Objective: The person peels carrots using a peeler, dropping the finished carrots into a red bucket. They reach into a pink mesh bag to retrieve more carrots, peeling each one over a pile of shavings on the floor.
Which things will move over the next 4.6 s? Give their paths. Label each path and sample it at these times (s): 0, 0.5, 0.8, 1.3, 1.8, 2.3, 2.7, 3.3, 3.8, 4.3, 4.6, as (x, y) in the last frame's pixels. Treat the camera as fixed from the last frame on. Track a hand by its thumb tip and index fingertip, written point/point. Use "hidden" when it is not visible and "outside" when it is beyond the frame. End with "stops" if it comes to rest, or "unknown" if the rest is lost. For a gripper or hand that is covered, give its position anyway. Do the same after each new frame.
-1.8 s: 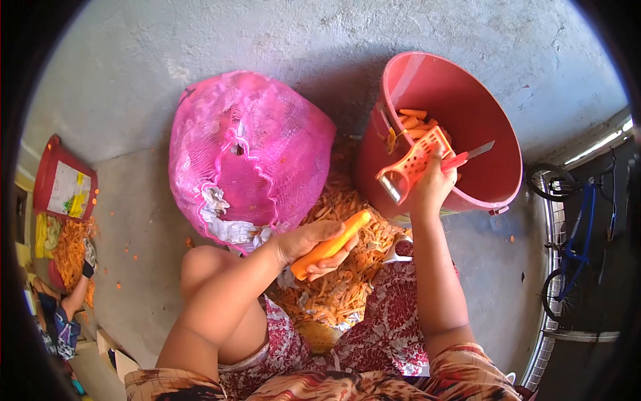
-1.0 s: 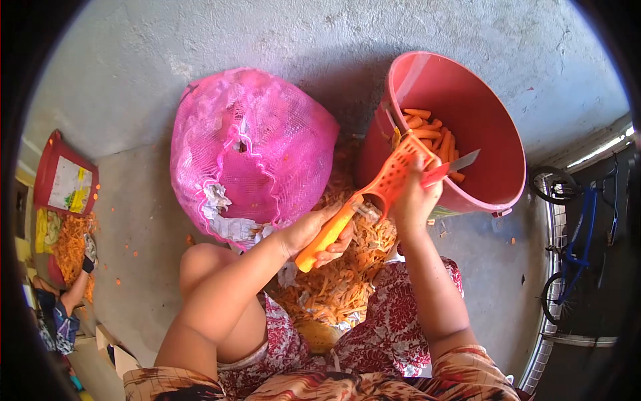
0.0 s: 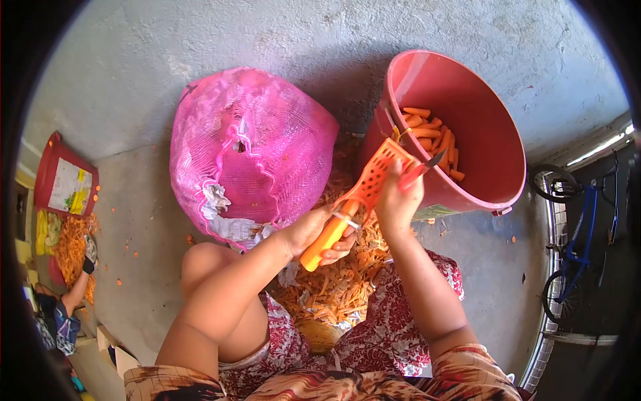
orange plastic peeler-grater: (375, 180) (382, 181) (420, 166) (362, 230) (359, 228) (337, 252) (359, 231) (359, 228) (354, 236) stops
red-handled knife: (422, 169) (433, 174) (472, 162) (352, 195) (357, 198) (332, 223) (364, 180) (364, 182) (354, 200) (354, 200) (354, 208)
slender carrot: (330, 236) (325, 233) (327, 233) (316, 186) (326, 195) (327, 186) (335, 194) (333, 199) (324, 188) stops
left hand: (341, 200)/(347, 234) (337, 203)/(339, 236) (339, 202)/(337, 240) (325, 191)/(323, 193) (337, 202)/(334, 204) (341, 193)/(335, 185) (338, 195)/(346, 180) (334, 217)/(328, 207) (327, 201)/(314, 196) stops
right hand: (397, 160)/(397, 160) (403, 161)/(399, 171) (446, 148)/(439, 156) (360, 215)/(359, 208) (354, 212)/(356, 208) (332, 239)/(333, 238) (350, 193)/(338, 198) (354, 204)/(348, 202) (347, 219)/(348, 219) stops

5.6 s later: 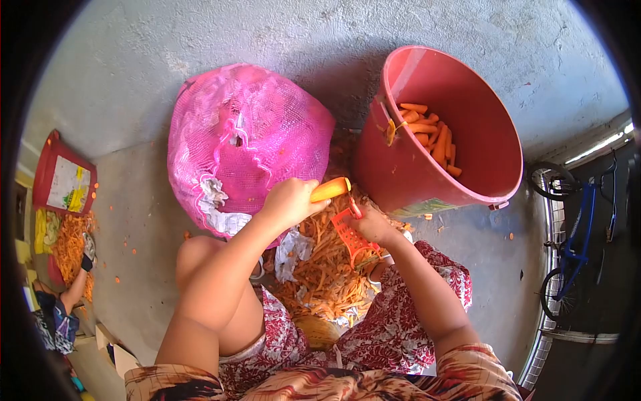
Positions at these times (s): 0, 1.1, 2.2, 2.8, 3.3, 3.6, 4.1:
orange plastic peeler-grater: (353, 234) (352, 227) (351, 241) (346, 209) (349, 242) (367, 209) (367, 219)
red-handled knife: (353, 204) (350, 196) (347, 202) (352, 190) (341, 213) (372, 173) (360, 179)
slender carrot: (324, 191) (325, 192) (323, 209) (342, 235) (324, 209) (321, 207) (276, 255)
left hand: (326, 202)/(310, 194) (335, 196)/(324, 187) (340, 224)/(332, 223) (346, 256)/(343, 249) (338, 187)/(337, 212) (325, 178)/(329, 209) (317, 295)/(305, 293)
right hand: (348, 221)/(347, 218) (348, 214)/(345, 209) (346, 219)/(343, 212) (349, 207)/(350, 203) (347, 220)/(350, 215) (369, 191)/(374, 186) (369, 197)/(372, 195)

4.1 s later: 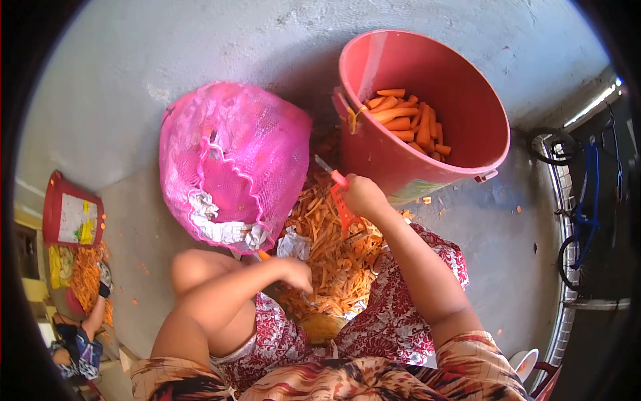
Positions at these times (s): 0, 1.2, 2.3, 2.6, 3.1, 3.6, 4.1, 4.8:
orange plastic peeler-grater: (346, 211) (343, 226) (330, 221) (335, 221) (329, 216) (321, 184) (315, 170) (305, 183)
red-handled knife: (333, 172) (324, 190) (303, 194) (307, 189) (307, 185) (330, 147) (354, 130) (331, 143)
thick tapered carrot: hidden hidden hidden hidden (172, 143) (276, 181) (294, 190) (304, 214)
left hand: (309, 291)/(298, 290) (225, 170)/(225, 175) (258, 124)/(255, 120) (245, 143)/(243, 138) (170, 144)/(167, 130) (258, 167)/(283, 165) (292, 164)/(315, 164) (294, 173)/(313, 172)
right hand: (343, 188)/(348, 186) (340, 207)/(341, 202) (320, 203)/(325, 201) (325, 200)/(328, 194) (324, 198)/(327, 191) (317, 162)/(317, 164) (324, 136)/(319, 140) (308, 148)/(306, 157)

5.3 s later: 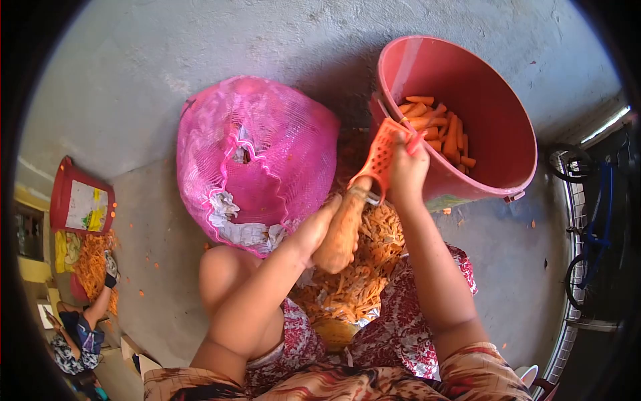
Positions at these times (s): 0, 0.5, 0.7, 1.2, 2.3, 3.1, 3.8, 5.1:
orange plastic peeler-grater: (381, 160) (370, 163) (327, 191) (328, 198) (354, 179) (328, 203) (380, 155) (330, 205)
red-handled knife: (419, 136) (423, 137) (369, 150) (360, 162) (391, 146) (370, 160) (438, 123) (382, 167)
thick tapered carrot: (344, 227) (317, 225) (311, 220) (322, 232) (333, 244) (323, 235) stops
left hand: (336, 193)/(359, 217) (310, 201)/(334, 211) (309, 189)/(329, 192) (313, 195)/(334, 199) (330, 215)/(350, 231) (316, 193)/(339, 195) (317, 220)/(337, 223) (320, 194)/(341, 195)
right hand: (397, 131)/(392, 138) (391, 134)/(384, 139) (337, 159)/(334, 167) (335, 164)/(334, 172) (367, 154)/(365, 163) (336, 168)/(333, 175) (403, 122)/(396, 132) (342, 169)/(342, 176)

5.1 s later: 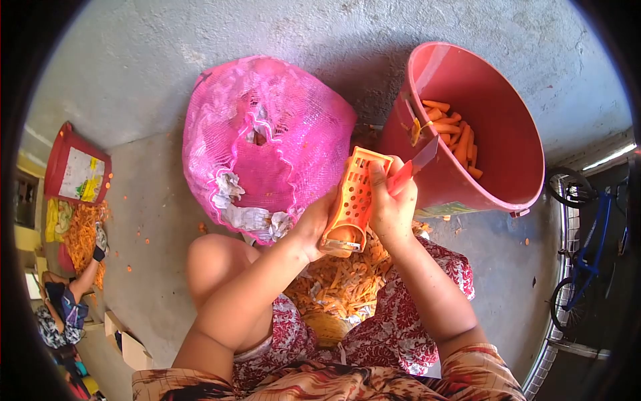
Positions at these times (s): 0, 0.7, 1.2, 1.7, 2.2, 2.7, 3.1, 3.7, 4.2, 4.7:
orange plastic peeler-grater: (355, 198) (436, 156) (364, 199) (355, 204) (398, 167) (354, 200) (365, 186) (433, 153) (394, 182) (361, 204)
red-handled knife: (412, 167) (493, 147) (420, 170) (405, 174) (459, 145) (405, 167) (413, 156) (492, 148) (450, 156) (419, 180)
thick tapered carrot: (340, 233) (363, 253) (346, 232) (345, 238) (345, 213) (341, 230) (346, 236) (338, 249) (349, 221) (343, 207)
left hand: (340, 186)/(361, 190) (365, 224)/(376, 237) (348, 189)/(367, 189) (349, 195)/(365, 203) (338, 191)/(358, 202) (340, 193)/(360, 197) (345, 200)/(367, 214) (341, 223)/(359, 226) (349, 199)/(370, 214) (345, 186)/(366, 188)
right hand: (372, 164)/(370, 171) (465, 135)/(455, 146) (383, 164)/(380, 176) (373, 170)/(374, 175) (426, 138)/(417, 142) (368, 165)/(365, 174) (384, 157)/(382, 163) (464, 133)/(455, 147) (416, 153)/(410, 158) (380, 171)/(374, 175)

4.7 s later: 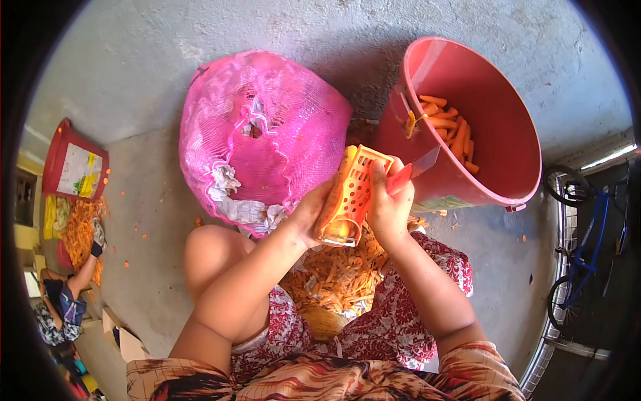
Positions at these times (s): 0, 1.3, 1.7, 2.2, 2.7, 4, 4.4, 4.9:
orange plastic peeler-grater: (354, 194) (352, 194) (400, 164) (348, 195) (412, 159) (392, 164) (370, 168) (366, 166)
red-handled knife: (412, 170) (400, 161) (457, 140) (395, 160) (471, 145) (448, 137) (421, 142) (404, 152)
thick tapered carrot: (337, 198) (336, 215) (336, 214) (333, 204) (336, 213) (339, 204) stops
left hand: (339, 177)/(359, 179) (338, 181)/(359, 184) (334, 191)/(349, 209) (332, 178)/(355, 185) (335, 189)/(351, 208) (335, 186)/(350, 196) (336, 175)/(356, 180) (339, 175)/(356, 181)
right hand: (373, 162)/(367, 165) (369, 162)/(367, 168) (428, 139)/(421, 150) (363, 163)/(362, 168) (442, 134)/(433, 142) (417, 135)/(412, 149) (383, 146)/(386, 147) (361, 162)/(368, 150)

